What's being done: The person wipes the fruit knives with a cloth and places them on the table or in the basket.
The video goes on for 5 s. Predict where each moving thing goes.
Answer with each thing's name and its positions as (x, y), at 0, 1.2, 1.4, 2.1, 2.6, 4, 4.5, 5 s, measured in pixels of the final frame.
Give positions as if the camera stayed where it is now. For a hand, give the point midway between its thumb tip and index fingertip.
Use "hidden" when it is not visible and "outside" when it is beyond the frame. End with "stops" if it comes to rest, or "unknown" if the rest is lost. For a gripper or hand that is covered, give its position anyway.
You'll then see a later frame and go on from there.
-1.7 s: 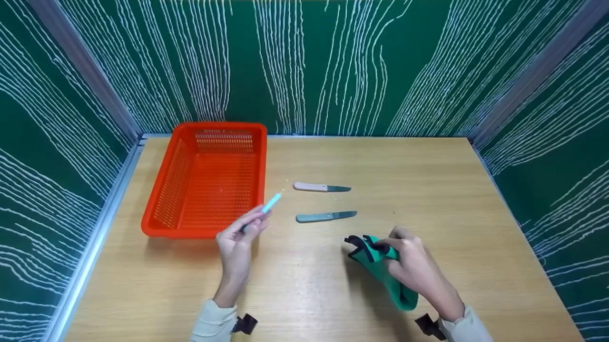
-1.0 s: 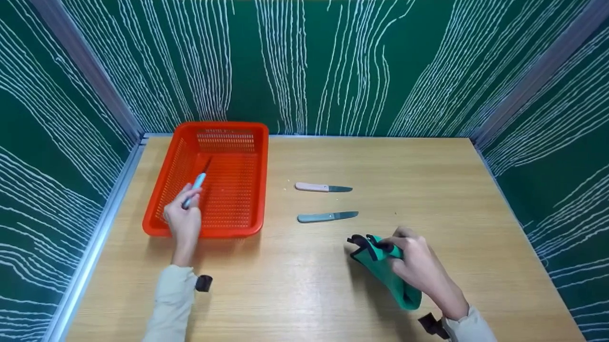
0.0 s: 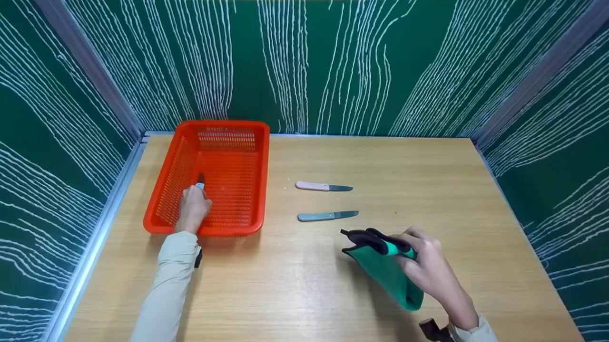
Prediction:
green cloth with black trim: (386, 265) (396, 262) (400, 257) (409, 250) (411, 250) (408, 250) (409, 253) (413, 252)
left hand: (219, 199) (250, 176) (264, 174) (320, 193) (330, 204) (327, 220) (330, 218) (338, 219)
right hand: (405, 244) (423, 240) (428, 236) (437, 230) (441, 231) (437, 231) (438, 233) (442, 234)

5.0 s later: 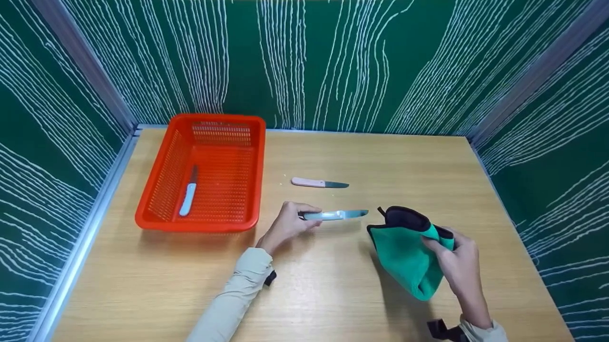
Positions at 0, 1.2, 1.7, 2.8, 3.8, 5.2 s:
grey-green-handled fruit knife: (334, 216) (341, 227) (343, 226) (333, 231) (340, 225) (331, 218)
green cloth with black trim: (409, 250) (421, 226) (392, 223) (386, 238) (397, 221) (397, 243)
left hand: (334, 216) (334, 230) (337, 229) (327, 229) (333, 230) (322, 224)
right hand: (438, 232) (455, 214) (414, 204) (399, 233) (420, 202) (411, 227)

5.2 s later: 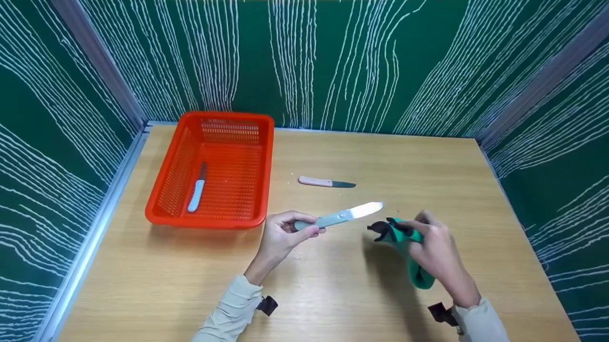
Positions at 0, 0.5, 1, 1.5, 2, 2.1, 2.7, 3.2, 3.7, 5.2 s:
green cloth with black trim: (404, 244) (408, 237) (402, 224) (376, 227) (372, 231) (375, 232) (398, 249) (395, 254) (396, 256) (403, 257)
right hand: (419, 228) (439, 218) (428, 209) (375, 233) (372, 240) (375, 240) (412, 234) (411, 236) (411, 237) (421, 237)

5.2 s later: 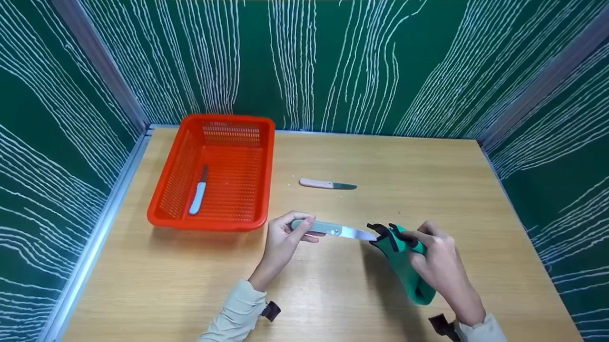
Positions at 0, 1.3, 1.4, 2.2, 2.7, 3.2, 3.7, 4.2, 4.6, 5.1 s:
grey-green-handled fruit knife: (334, 230) (326, 224) (327, 224) (327, 223) (331, 224) (328, 222) (327, 222) (319, 217) (317, 213) (324, 216)
green cloth with black trim: (403, 258) (365, 231) (366, 231) (397, 248) (404, 239) (364, 236) (358, 231) (383, 252) (399, 249) (404, 226)
left hand: (326, 218) (328, 212) (328, 213) (318, 212) (323, 212) (326, 212) (323, 211) (310, 207) (307, 206) (315, 209)
right hand: (421, 238) (359, 237) (360, 238) (413, 231) (430, 220) (366, 231) (360, 235) (399, 235) (423, 228) (431, 213)

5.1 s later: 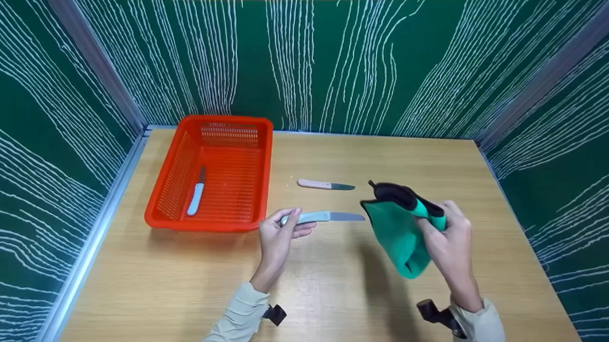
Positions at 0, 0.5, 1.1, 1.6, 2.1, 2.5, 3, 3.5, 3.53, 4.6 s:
grey-green-handled fruit knife: (323, 217) (312, 218) (323, 221) (319, 217) (331, 222) (322, 221) (323, 224) (320, 218) (320, 216) (296, 191)
green cloth with black trim: (402, 226) (360, 228) (367, 229) (397, 241) (381, 230) (364, 229) (363, 233) (381, 250) (383, 252) (380, 263)
left hand: (314, 209) (319, 208) (318, 212) (311, 209) (321, 212) (321, 209) (317, 212) (310, 210) (310, 209) (293, 201)
right hand: (430, 213) (348, 224) (369, 229) (416, 219) (404, 211) (356, 229) (363, 232) (390, 233) (391, 233) (395, 239)

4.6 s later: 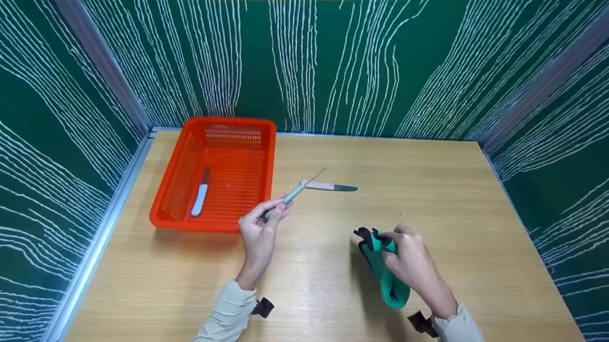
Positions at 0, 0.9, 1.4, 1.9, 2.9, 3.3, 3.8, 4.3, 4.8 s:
grey-green-handled fruit knife: (298, 190) (242, 174) (224, 173) (218, 179) (236, 194) stops
green cloth with black trim: (383, 264) (382, 266) (382, 268) (379, 271) (380, 283) (383, 282) (382, 274) (383, 273) (386, 258)
left hand: (296, 201) (251, 185) (235, 182) (232, 186) (249, 205) (257, 184) (285, 170) (308, 168) (325, 174)
right hand: (397, 239) (398, 241) (396, 242) (393, 245) (393, 257) (396, 255) (395, 249) (396, 248) (406, 232)

